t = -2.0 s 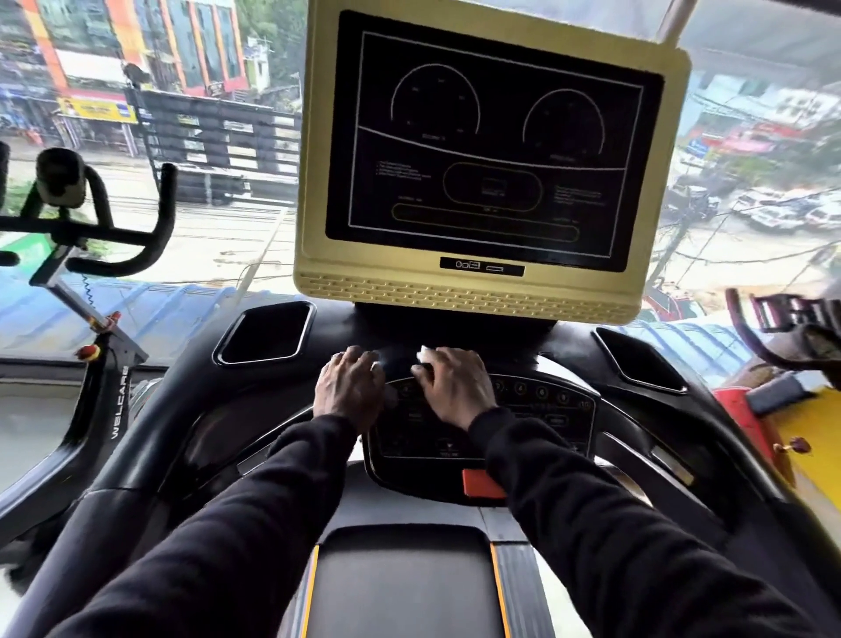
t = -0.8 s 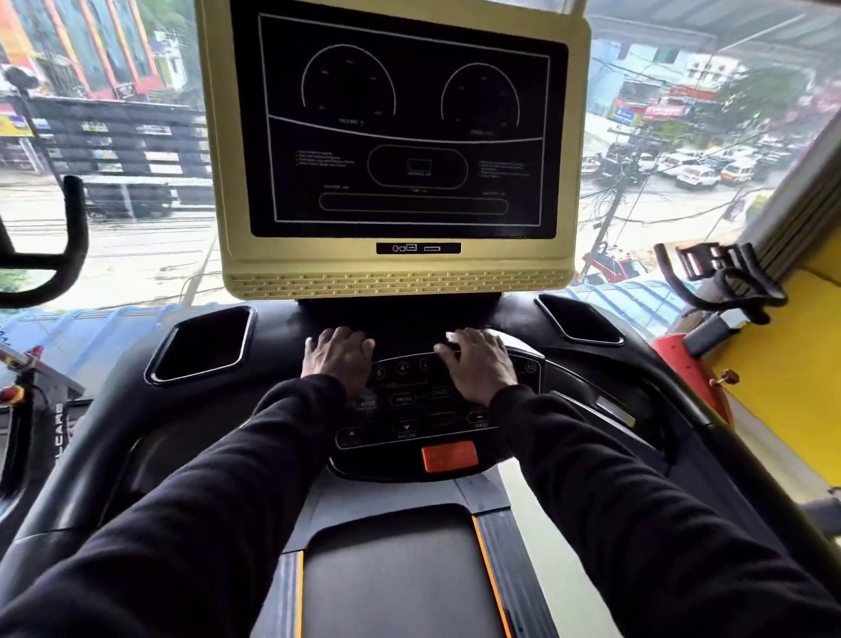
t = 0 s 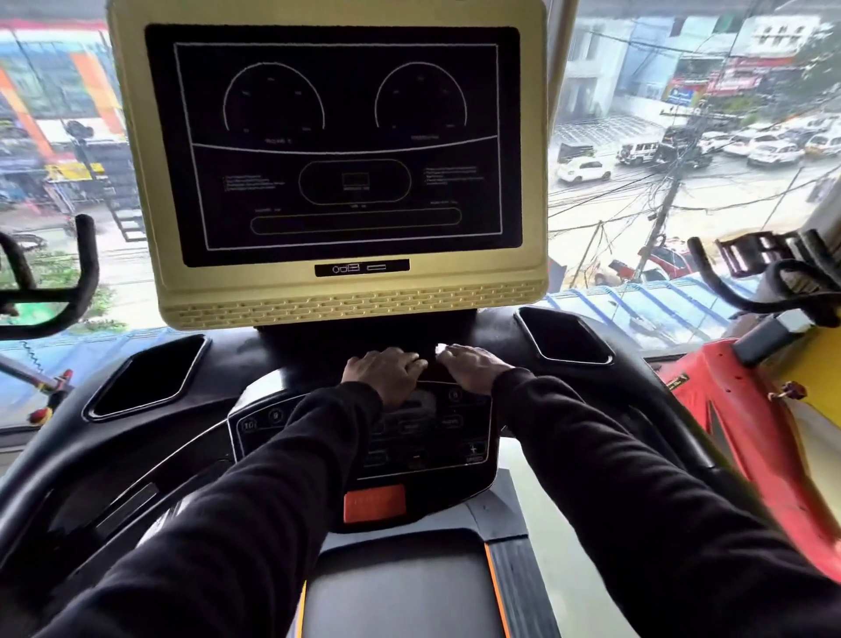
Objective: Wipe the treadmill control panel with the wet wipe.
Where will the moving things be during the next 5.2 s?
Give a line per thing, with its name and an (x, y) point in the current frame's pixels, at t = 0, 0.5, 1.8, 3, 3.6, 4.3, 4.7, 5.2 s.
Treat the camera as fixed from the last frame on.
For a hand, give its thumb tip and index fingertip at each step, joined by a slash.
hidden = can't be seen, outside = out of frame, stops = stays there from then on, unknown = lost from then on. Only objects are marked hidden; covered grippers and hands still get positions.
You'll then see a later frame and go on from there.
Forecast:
white wet wipe: (443, 350) (476, 377) (466, 433) (447, 439) (427, 446) (416, 424) (423, 399) (426, 381)
left hand: (423, 359)/(415, 353) (422, 361)/(424, 354) (436, 407)/(425, 353) (418, 416)/(409, 354) (402, 413)/(395, 353) (391, 409)/(386, 352) (386, 414)/(380, 352) (387, 415)/(381, 354)
right hand: (450, 356)/(445, 359) (492, 393)/(476, 380) (470, 455)/(464, 463) (460, 441)/(452, 445) (434, 456)/(429, 457) (424, 442)/(412, 436) (435, 418)/(421, 403) (428, 413)/(415, 392)

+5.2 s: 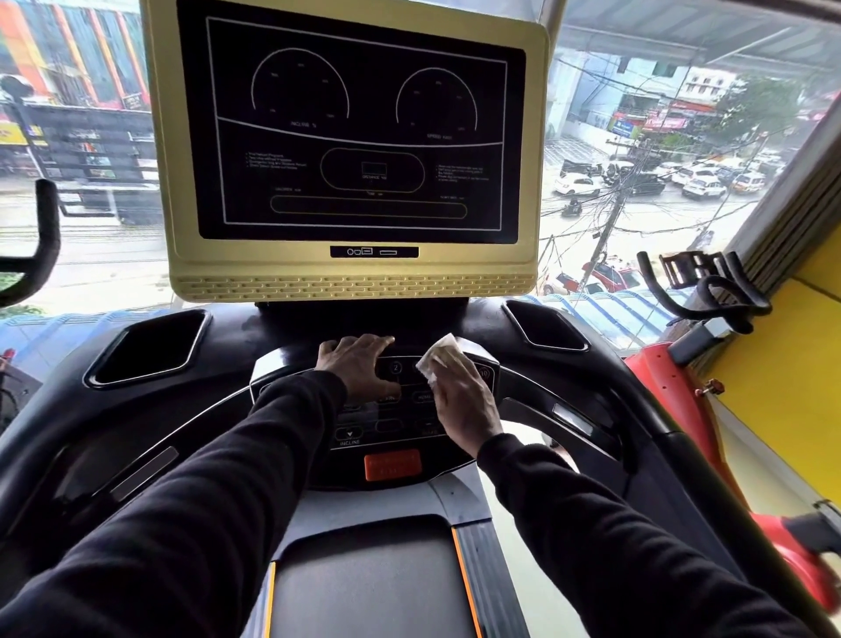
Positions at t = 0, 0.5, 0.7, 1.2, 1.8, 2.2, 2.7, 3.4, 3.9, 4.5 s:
white wet wipe: (436, 357) (421, 394) (421, 392) (421, 412) (406, 415) (418, 380) (400, 400) (391, 422) (400, 383) (393, 397)
left hand: (401, 386)/(392, 332) (401, 387)/(391, 333) (397, 385)/(385, 329) (390, 388)/(382, 333) (386, 388)/(373, 334) (382, 389)/(369, 334) (380, 388)/(370, 335) (374, 388)/(361, 336) (374, 389)/(361, 336) (358, 370)/(352, 335)
right hand: (438, 386)/(427, 366) (431, 410)/(420, 400) (430, 412)/(417, 399) (433, 420)/(422, 412) (415, 420)/(406, 418) (421, 399)/(410, 393) (411, 418)/(395, 407) (397, 436)/(388, 430) (408, 399)/(392, 389) (404, 412)/(388, 408)

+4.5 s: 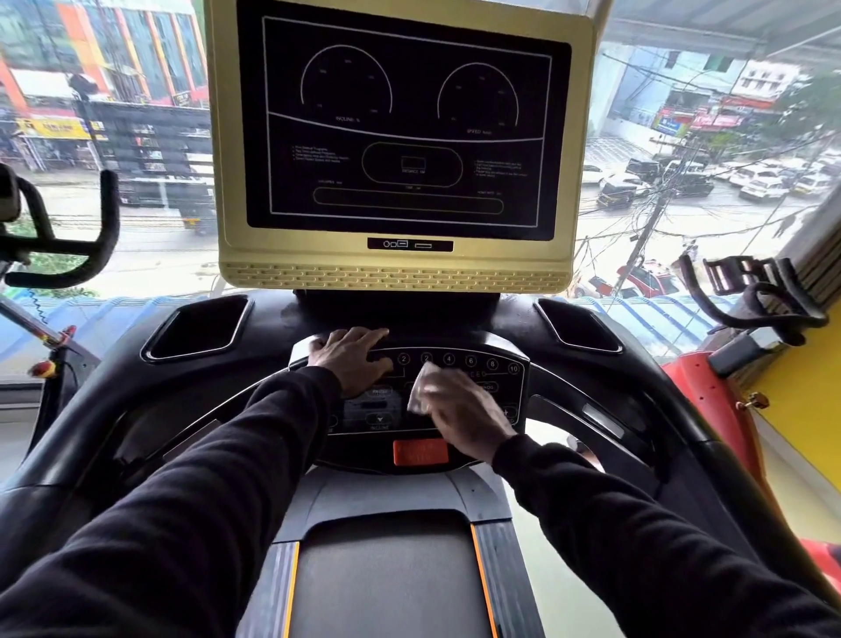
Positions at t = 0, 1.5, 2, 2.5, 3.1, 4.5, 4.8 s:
white wet wipe: (423, 387) (416, 374) (390, 409) (388, 385) (389, 374) (320, 405) (309, 405)
left hand: (390, 359)/(386, 325) (374, 370)/(367, 326) (348, 377)/(342, 330) (340, 382)/(327, 332) (319, 403)/(310, 340) (298, 392)/(302, 344) (297, 386)/(306, 352)
right hand: (433, 401)/(418, 397) (416, 410)/(402, 401) (401, 421)/(391, 422) (389, 409)/(386, 409) (383, 395)/(378, 394) (320, 418)/(317, 426) (316, 414)/(307, 418)

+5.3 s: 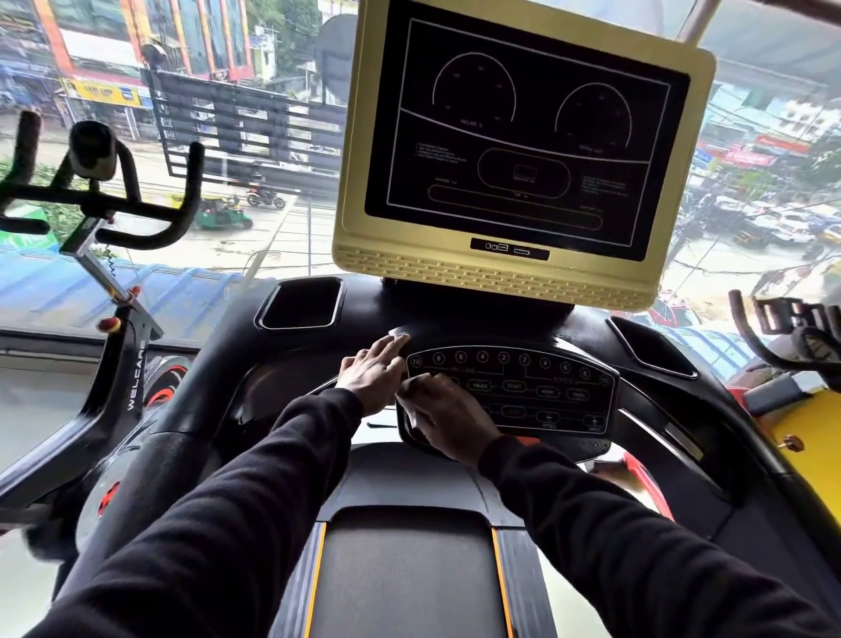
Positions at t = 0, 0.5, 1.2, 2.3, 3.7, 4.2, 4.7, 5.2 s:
white wet wipe: (406, 388) (414, 345) (450, 349) (401, 339) (474, 440) (438, 416) (402, 391) (437, 432)
left hand: (399, 368)/(405, 345) (401, 367)/(399, 338) (406, 368)/(389, 331) (397, 368)/(388, 332) (419, 436)/(394, 340) (386, 423)/(391, 342) (390, 419)/(385, 341) (421, 419)/(399, 362)
right hand: (411, 393)/(402, 377) (413, 362)/(406, 346) (463, 356)/(451, 351) (406, 370)/(401, 349) (477, 446)/(468, 436) (405, 443)/(403, 441) (403, 415)/(396, 401) (437, 443)/(432, 443)

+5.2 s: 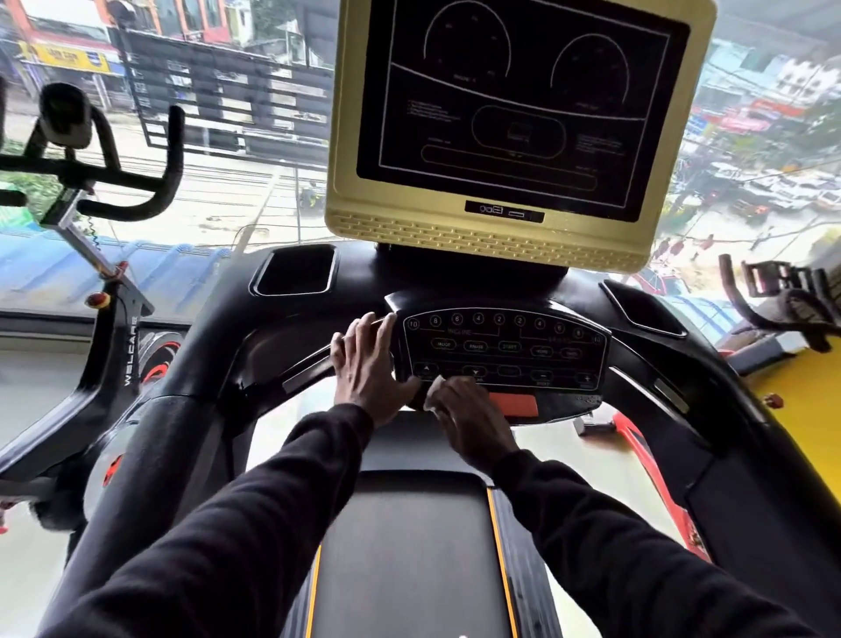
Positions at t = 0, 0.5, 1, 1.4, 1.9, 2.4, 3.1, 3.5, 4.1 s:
white wet wipe: (435, 392) (477, 394) (552, 386) (578, 393) (598, 405) (607, 379) (592, 401) (567, 422) (583, 394)
left hand: (419, 379)/(397, 326) (459, 406)/(454, 408) (506, 419)/(496, 400) (536, 423)/(523, 400) (563, 416)/(550, 394) (567, 414)/(550, 390) (559, 417)/(553, 391) (520, 422)/(517, 391) (545, 397)/(548, 373)
right hand: (436, 403)/(431, 402) (471, 411)/(467, 404) (556, 397)/(547, 393) (584, 400)/(573, 398) (605, 396)/(602, 402) (613, 378)/(607, 379) (595, 395)/(594, 404) (565, 410)/(576, 419) (584, 383)/(587, 389)

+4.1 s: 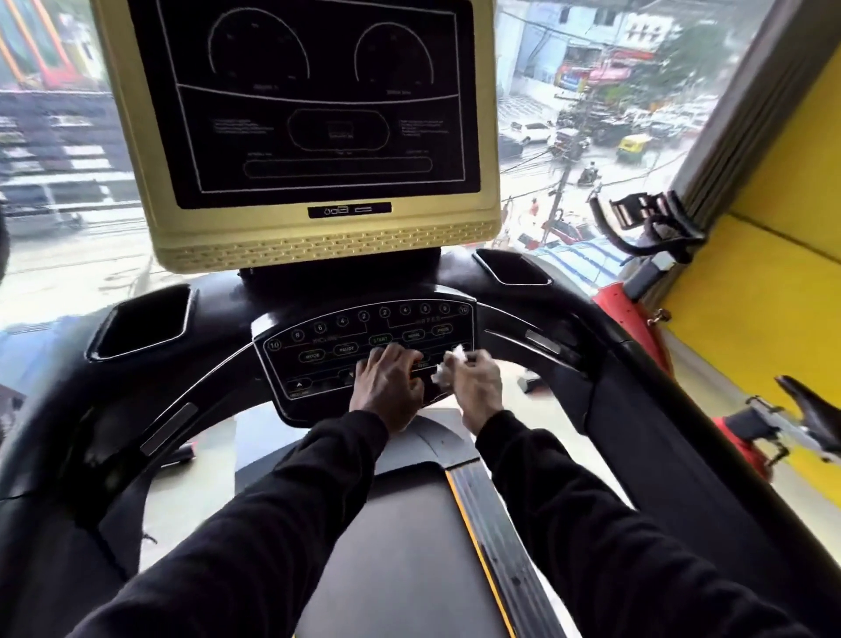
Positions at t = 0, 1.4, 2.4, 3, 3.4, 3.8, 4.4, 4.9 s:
white wet wipe: (451, 364) (450, 277) (272, 316) (231, 309) (236, 279) (232, 144) outside outside
left hand: (418, 377)/(419, 354) (461, 284)/(447, 284) (242, 330)/(237, 335) (236, 339)/(228, 339) (232, 286)/(230, 284) (217, 171)/(210, 159) (139, 21)/outside (126, 9)/outside
right hand: (450, 353)/(453, 359) (457, 297)/(451, 291) (284, 312)/(286, 322) (249, 321)/(240, 319) (247, 269)/(241, 274) (246, 140)/(237, 139) outside outside

